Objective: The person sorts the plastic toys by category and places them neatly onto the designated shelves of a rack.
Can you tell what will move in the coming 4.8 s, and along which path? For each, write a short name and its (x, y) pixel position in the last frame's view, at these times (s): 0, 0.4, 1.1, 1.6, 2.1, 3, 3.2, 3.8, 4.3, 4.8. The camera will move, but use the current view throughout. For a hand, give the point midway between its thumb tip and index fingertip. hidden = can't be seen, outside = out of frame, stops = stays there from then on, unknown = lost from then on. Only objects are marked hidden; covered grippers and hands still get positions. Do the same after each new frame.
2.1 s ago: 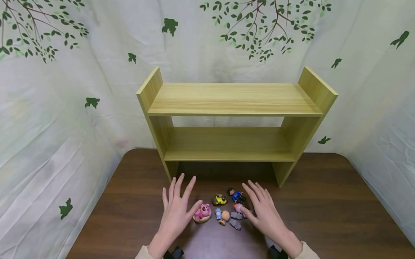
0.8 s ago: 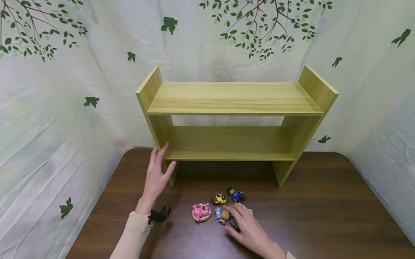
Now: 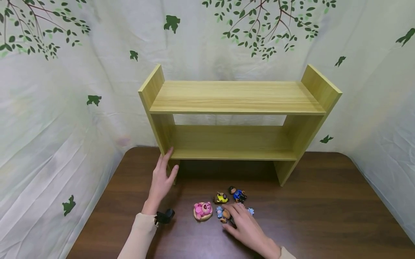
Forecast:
small peach-headed doll figurine: (226, 215) (226, 215) (227, 212) (227, 210) (227, 207) (227, 202) (226, 200) (220, 194) (213, 184) (205, 175)
right hand: (216, 215) (216, 214) (218, 213) (218, 210) (217, 207) (219, 200) (218, 199) (213, 193) (207, 184) (199, 174)

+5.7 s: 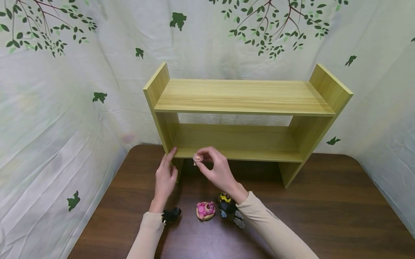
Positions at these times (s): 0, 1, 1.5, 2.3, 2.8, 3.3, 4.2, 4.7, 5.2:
small peach-headed doll figurine: (198, 159) (189, 147) (186, 144) stops
right hand: (191, 158) (182, 146) (180, 143) (178, 143) (178, 144) (184, 142) (199, 159) (207, 173) (216, 185)

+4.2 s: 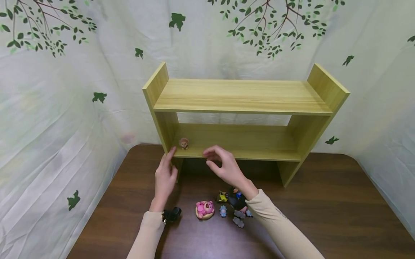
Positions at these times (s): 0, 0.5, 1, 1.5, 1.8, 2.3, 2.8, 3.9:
right hand: (198, 159) (206, 172) (215, 184) (217, 194) (218, 200) (217, 208) (216, 211) (216, 205)

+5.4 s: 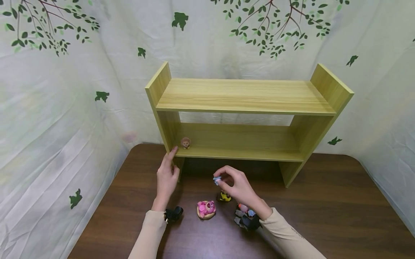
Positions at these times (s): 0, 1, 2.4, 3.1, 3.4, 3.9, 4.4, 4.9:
small light blue figurine: (217, 180) (211, 159) (203, 142) stops
right hand: (210, 179) (203, 158) (195, 141) (193, 142) (193, 143) (194, 142) (200, 142) (204, 150)

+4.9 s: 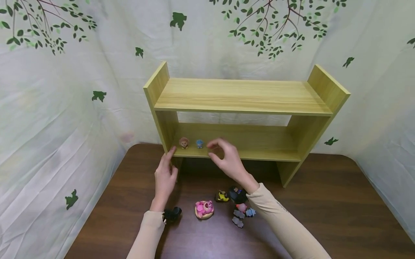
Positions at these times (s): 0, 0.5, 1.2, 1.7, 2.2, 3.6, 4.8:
right hand: (202, 151) (207, 160) (211, 174) (215, 183) (217, 192) (217, 194) (218, 189)

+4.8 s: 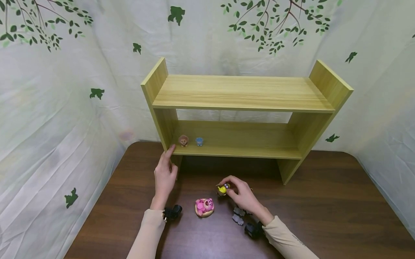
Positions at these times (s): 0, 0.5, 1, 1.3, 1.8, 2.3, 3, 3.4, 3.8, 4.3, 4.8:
yellow minion figurine: (223, 189) (224, 187) (224, 186) (224, 184) (223, 183) (223, 181) (223, 173) (223, 170) (223, 163) (222, 156) (221, 146)
right hand: (218, 187) (217, 186) (216, 185) (217, 183) (217, 181) (218, 178) (218, 170) (219, 167) (218, 160) (217, 152) (216, 143)

